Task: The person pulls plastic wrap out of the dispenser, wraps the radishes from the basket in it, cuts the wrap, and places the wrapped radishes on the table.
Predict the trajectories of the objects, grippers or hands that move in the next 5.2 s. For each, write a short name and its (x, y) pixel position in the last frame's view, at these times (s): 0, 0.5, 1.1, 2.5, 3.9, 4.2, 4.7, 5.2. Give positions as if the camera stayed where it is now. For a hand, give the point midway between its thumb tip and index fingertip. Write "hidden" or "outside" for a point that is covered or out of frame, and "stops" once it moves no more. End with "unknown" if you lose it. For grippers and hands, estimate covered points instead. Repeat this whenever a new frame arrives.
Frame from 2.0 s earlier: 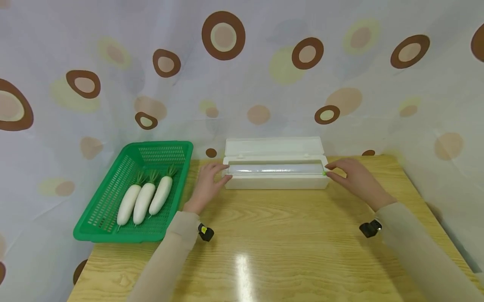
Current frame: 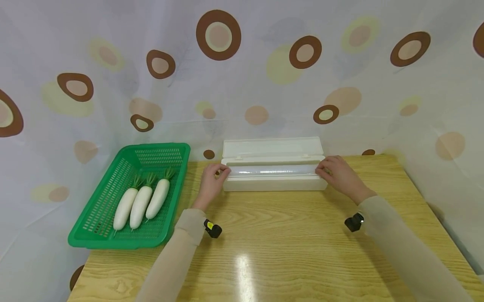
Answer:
clear plastic wrap sheet: (273, 173) (273, 172) (273, 173) (274, 170) (275, 162) (276, 161) (276, 159) (276, 155)
left hand: (236, 170) (236, 169) (237, 171) (236, 166) (232, 153) (230, 153) (228, 151) (226, 143)
right hand: (319, 172) (319, 173) (318, 174) (318, 167) (327, 151) (329, 150) (331, 147) (335, 139)

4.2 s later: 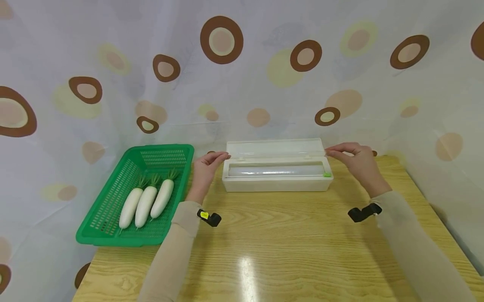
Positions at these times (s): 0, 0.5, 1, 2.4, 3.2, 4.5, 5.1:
clear plastic wrap sheet: (278, 162) (277, 160) (277, 156) (277, 153) (277, 153) (282, 210) (282, 224)
left hand: (233, 154) (231, 152) (228, 144) (218, 136) (212, 136) (221, 231) (233, 262)
right hand: (330, 151) (332, 148) (335, 141) (347, 131) (354, 132) (366, 238) (346, 267)

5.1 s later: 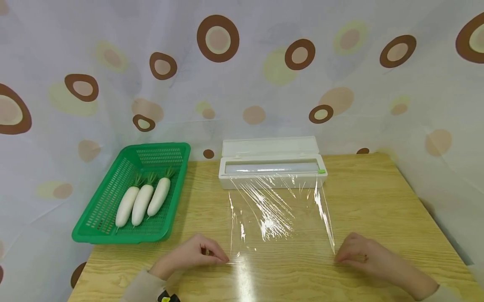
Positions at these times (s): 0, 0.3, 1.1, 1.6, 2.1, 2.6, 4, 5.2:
left hand: (231, 257) (230, 263) (232, 266) (234, 264) (233, 265) (233, 265) (174, 172) (171, 181)
right hand: (340, 259) (334, 263) (331, 265) (326, 256) (325, 254) (328, 255) stops

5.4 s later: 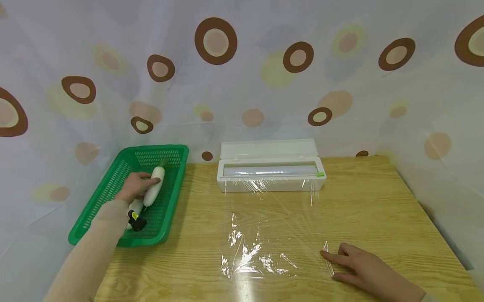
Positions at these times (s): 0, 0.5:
white radish with green stalks: (154, 186) (154, 172)
left hand: (165, 176) (164, 162)

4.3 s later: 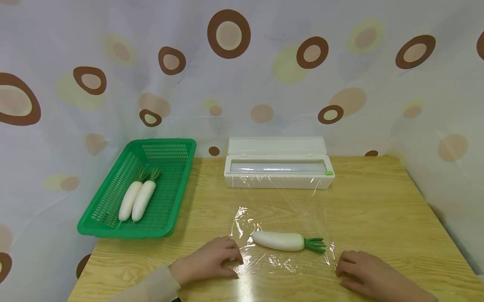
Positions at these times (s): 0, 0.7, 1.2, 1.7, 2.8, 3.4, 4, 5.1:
clear plastic wrap sheet: (281, 224) (281, 224) (281, 223) (280, 223) (281, 218) (281, 213) stops
left hand: (246, 264) (240, 267) (236, 267) (235, 265) (235, 251) (236, 231) stops
right hand: (339, 276) (339, 276) (337, 271) (336, 271) (338, 259) (336, 245) (336, 243) (332, 243)

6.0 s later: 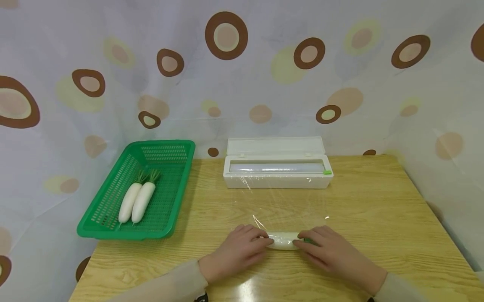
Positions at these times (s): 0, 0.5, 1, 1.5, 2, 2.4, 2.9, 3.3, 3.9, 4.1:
white radish with green stalks: (283, 241) (282, 240) (282, 235) (282, 230) (281, 224) (280, 220) (280, 215) (279, 210) stops
clear plastic wrap sheet: (280, 213) (279, 212) (280, 210) (280, 207) (279, 205) (279, 203) (279, 200) stops
left hand: (274, 244) (277, 239) (276, 233) (274, 225) (273, 221) (272, 218) (270, 212) (269, 206) stops
right hand: (301, 244) (296, 241) (297, 234) (295, 228) (295, 222) (295, 216) (297, 211) (299, 208) stops

